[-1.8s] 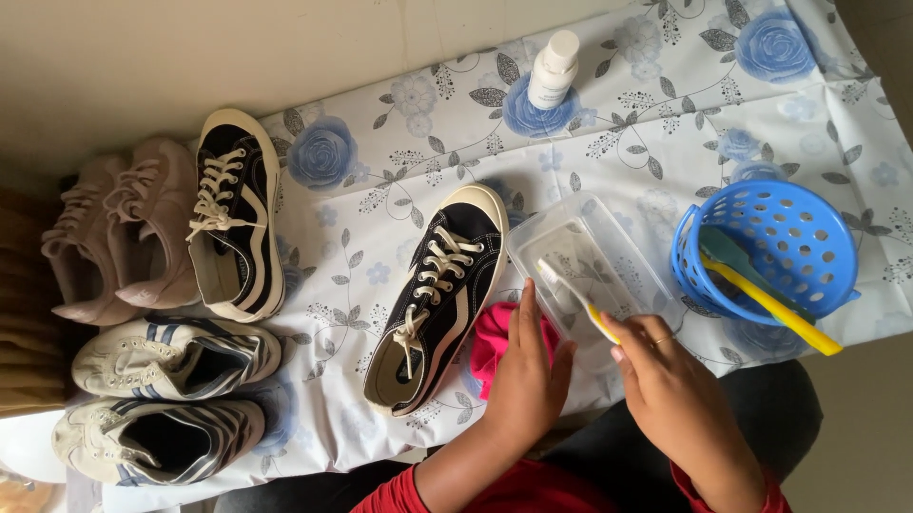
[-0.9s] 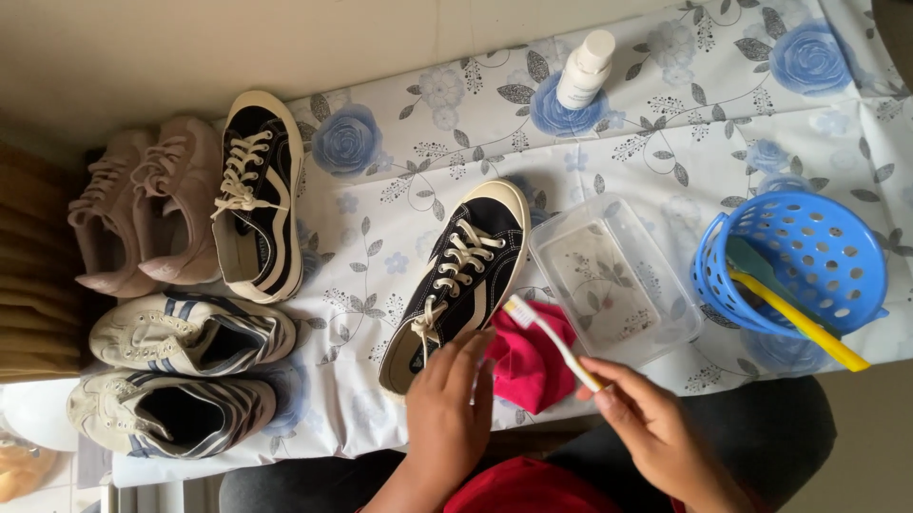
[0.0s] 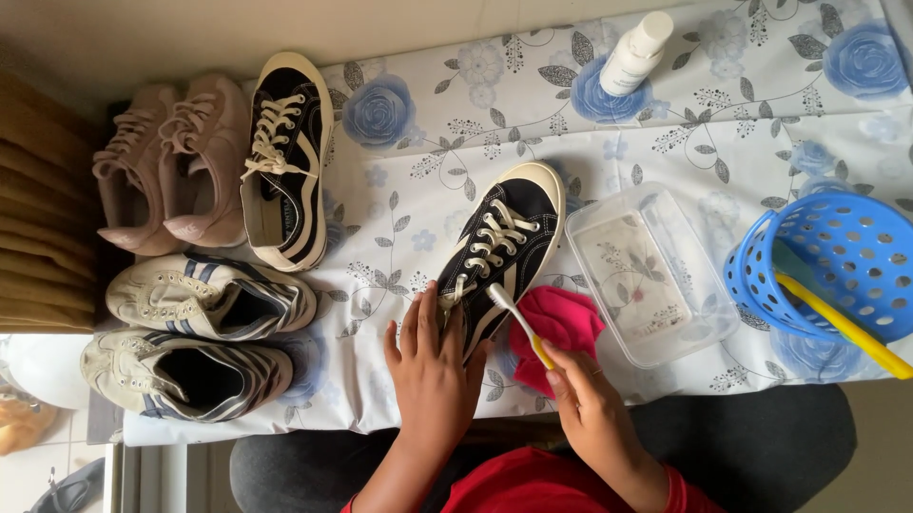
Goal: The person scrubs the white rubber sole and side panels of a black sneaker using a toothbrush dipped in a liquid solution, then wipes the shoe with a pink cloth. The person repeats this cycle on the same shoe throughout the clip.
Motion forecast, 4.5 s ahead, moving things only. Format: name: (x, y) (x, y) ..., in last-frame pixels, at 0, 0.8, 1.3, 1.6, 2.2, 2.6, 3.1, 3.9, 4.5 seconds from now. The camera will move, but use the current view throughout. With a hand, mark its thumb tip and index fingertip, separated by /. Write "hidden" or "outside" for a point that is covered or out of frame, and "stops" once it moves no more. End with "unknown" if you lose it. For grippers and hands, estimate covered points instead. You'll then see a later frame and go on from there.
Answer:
yellow and white toothbrush: (542, 351) (552, 341) (530, 367) (543, 357) (543, 345) (537, 363) (550, 344) (551, 339) (541, 343)
right hand: (552, 378)/(544, 344) (560, 369)/(555, 335) (545, 393)/(532, 364) (555, 385)/(546, 353) (556, 374)/(543, 349) (552, 387)/(541, 361) (561, 373)/(554, 346) (560, 366)/(555, 336) (553, 369)/(542, 341)

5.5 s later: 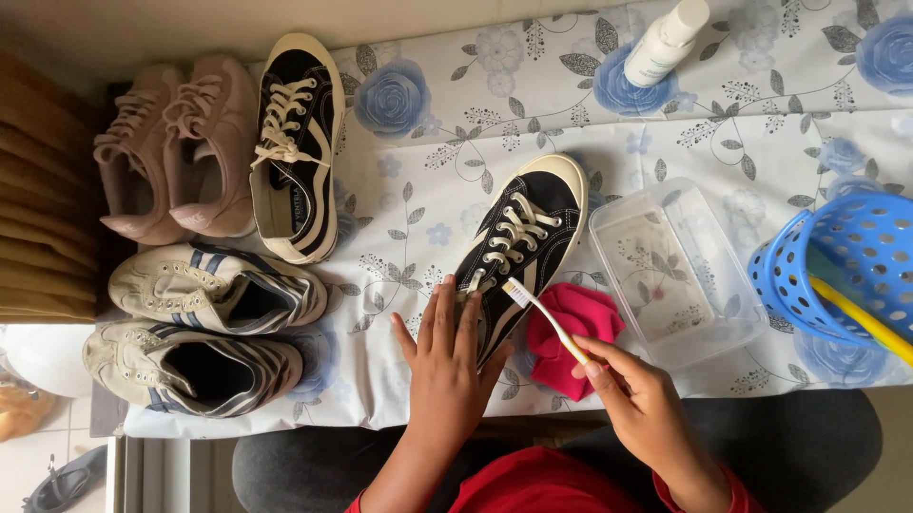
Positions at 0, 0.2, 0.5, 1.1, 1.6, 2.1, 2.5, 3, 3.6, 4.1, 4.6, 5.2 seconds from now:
yellow and white toothbrush: (573, 348) (571, 352) (573, 358) (578, 363) (573, 362) (581, 352) (597, 350) (606, 352) (548, 367) (554, 343) (560, 347) (673, 299)
left hand: (510, 343)/(477, 296) (512, 342)/(482, 298) (511, 328)/(497, 293) (508, 294)/(505, 300) (493, 284)/(500, 294) (499, 306)/(513, 303) (548, 319)/(537, 322) (520, 307)/(524, 285) (447, 332)/(474, 320) (458, 332)/(475, 321) (477, 324)/(477, 320) (489, 323)/(480, 315)
right hand: (589, 371)/(577, 339) (592, 372)/(576, 341) (594, 376)/(576, 344) (599, 379)/(578, 349) (593, 376)/(573, 351) (602, 370)/(581, 339) (618, 373)/(600, 338) (625, 376)/(608, 342) (564, 394)/(551, 367) (568, 371)/(558, 341) (572, 373)/(563, 342) (695, 333)/(684, 295)

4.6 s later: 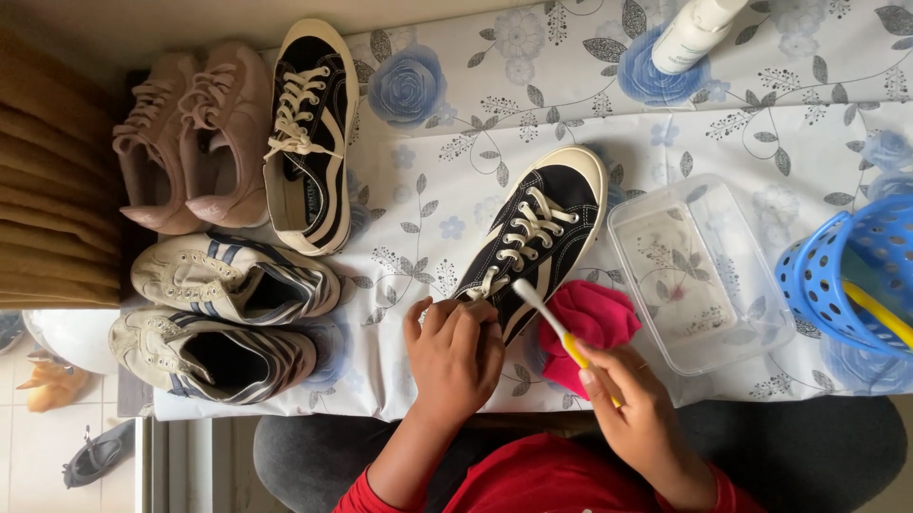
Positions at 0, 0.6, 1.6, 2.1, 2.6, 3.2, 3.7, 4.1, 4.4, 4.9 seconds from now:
yellow and white toothbrush: (573, 349) (694, 303) (702, 287) stops
left hand: (489, 325)/(489, 321) (501, 325)/(492, 315) (489, 318)/(496, 313) (491, 324)/(494, 310) (491, 324)/(494, 306) (507, 321)/(496, 293) (493, 326)/(499, 289) (508, 333)/(500, 291) (515, 353)/(501, 291) (514, 376)/(500, 293)
right hand: (586, 376)/(577, 344) (716, 339)/(706, 299) (565, 326)/(562, 295) (529, 295)/(528, 285) (515, 322)/(508, 322) (544, 288)/(538, 283) (521, 312)/(516, 309) (518, 321)/(512, 307) (525, 312)/(517, 297) (508, 342)/(497, 328)

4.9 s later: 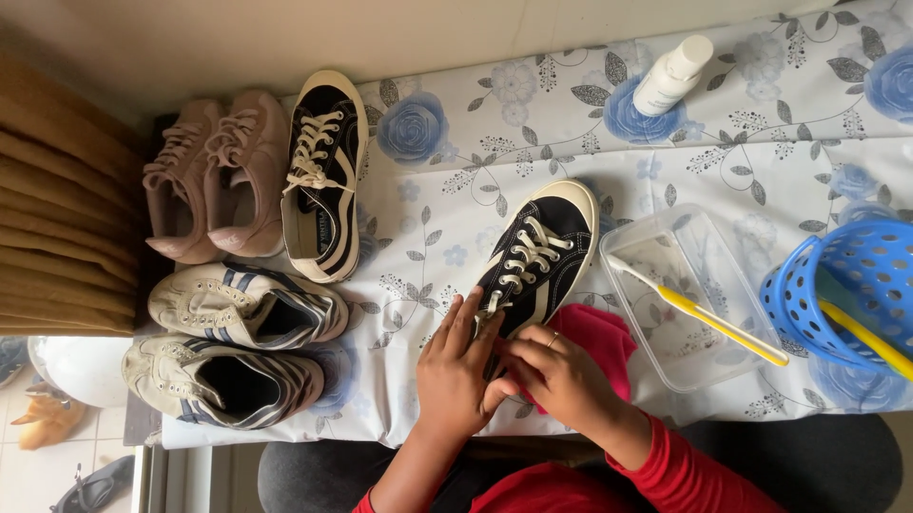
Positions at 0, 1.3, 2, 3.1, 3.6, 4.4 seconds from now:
yellow and white toothbrush: (690, 306) (690, 306) (690, 306) (681, 304) (667, 342) (662, 353)
pink cloth: (583, 348) (587, 353) (582, 354) (614, 349) stops
left hand: (518, 391)/(502, 314) (514, 399)/(503, 315) (520, 355)/(520, 323) (655, 385)/(625, 306) (659, 375)/(617, 292) (657, 376)/(626, 286)
right hand: (510, 362)/(500, 349) (519, 355)/(512, 342) (574, 378)/(545, 355) (716, 335)/(679, 296) (695, 396)/(675, 350) (690, 402)/(662, 364)

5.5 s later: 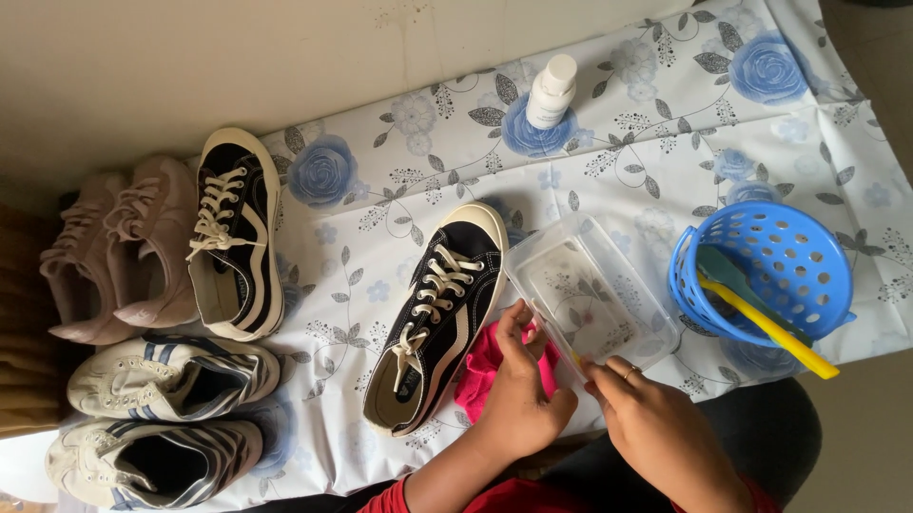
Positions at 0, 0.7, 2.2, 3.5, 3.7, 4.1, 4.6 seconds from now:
yellow and white toothbrush: (578, 359) (578, 354) (575, 374) (495, 434) (485, 440) (460, 449) (475, 440)
left hand: (563, 387)/(523, 305) (558, 390)/(513, 315) (480, 407)/(473, 352) (411, 419)/(415, 388) (391, 415)/(412, 385) (387, 407)/(416, 379) (409, 435)/(416, 375)
right hand: (601, 398)/(585, 364) (615, 406)/(588, 361) (596, 396)/(576, 362) (515, 450)/(502, 425) (507, 455)/(496, 434) (493, 449)/(471, 439) (502, 439)/(498, 442)

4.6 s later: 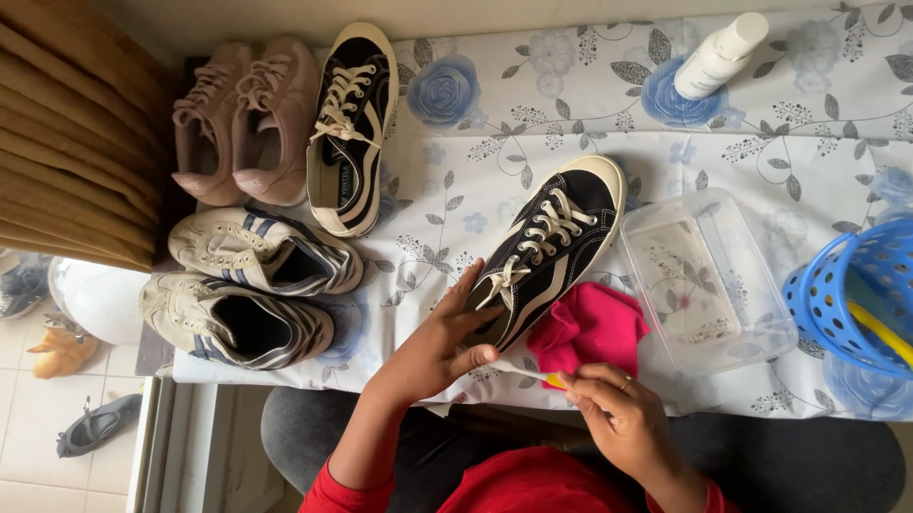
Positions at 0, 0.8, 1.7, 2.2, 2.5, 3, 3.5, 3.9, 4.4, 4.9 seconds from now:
yellow and white toothbrush: (555, 380) (571, 380) (588, 343) (585, 348) (586, 350) (585, 360) (573, 364) (582, 362) (575, 368) (564, 376)
black sneaker with white stripe: (544, 258) (536, 249) (537, 246) (535, 246) (533, 245) stops
left hand: (499, 355)/(506, 304) (493, 332)/(497, 359) (490, 332)/(504, 298) (484, 337)/(501, 295) (477, 333)/(494, 353) (479, 330)/(498, 292) (468, 328)/(504, 301) stops
right hand: (573, 390)/(568, 391) (583, 401)/(575, 377) (599, 369)/(591, 340) (598, 377)/(588, 343) (598, 378)/(588, 344) (598, 384)/(588, 353) (588, 385)/(577, 362) (592, 387)/(584, 355) (587, 389)/(579, 361) (581, 395)/(569, 370)

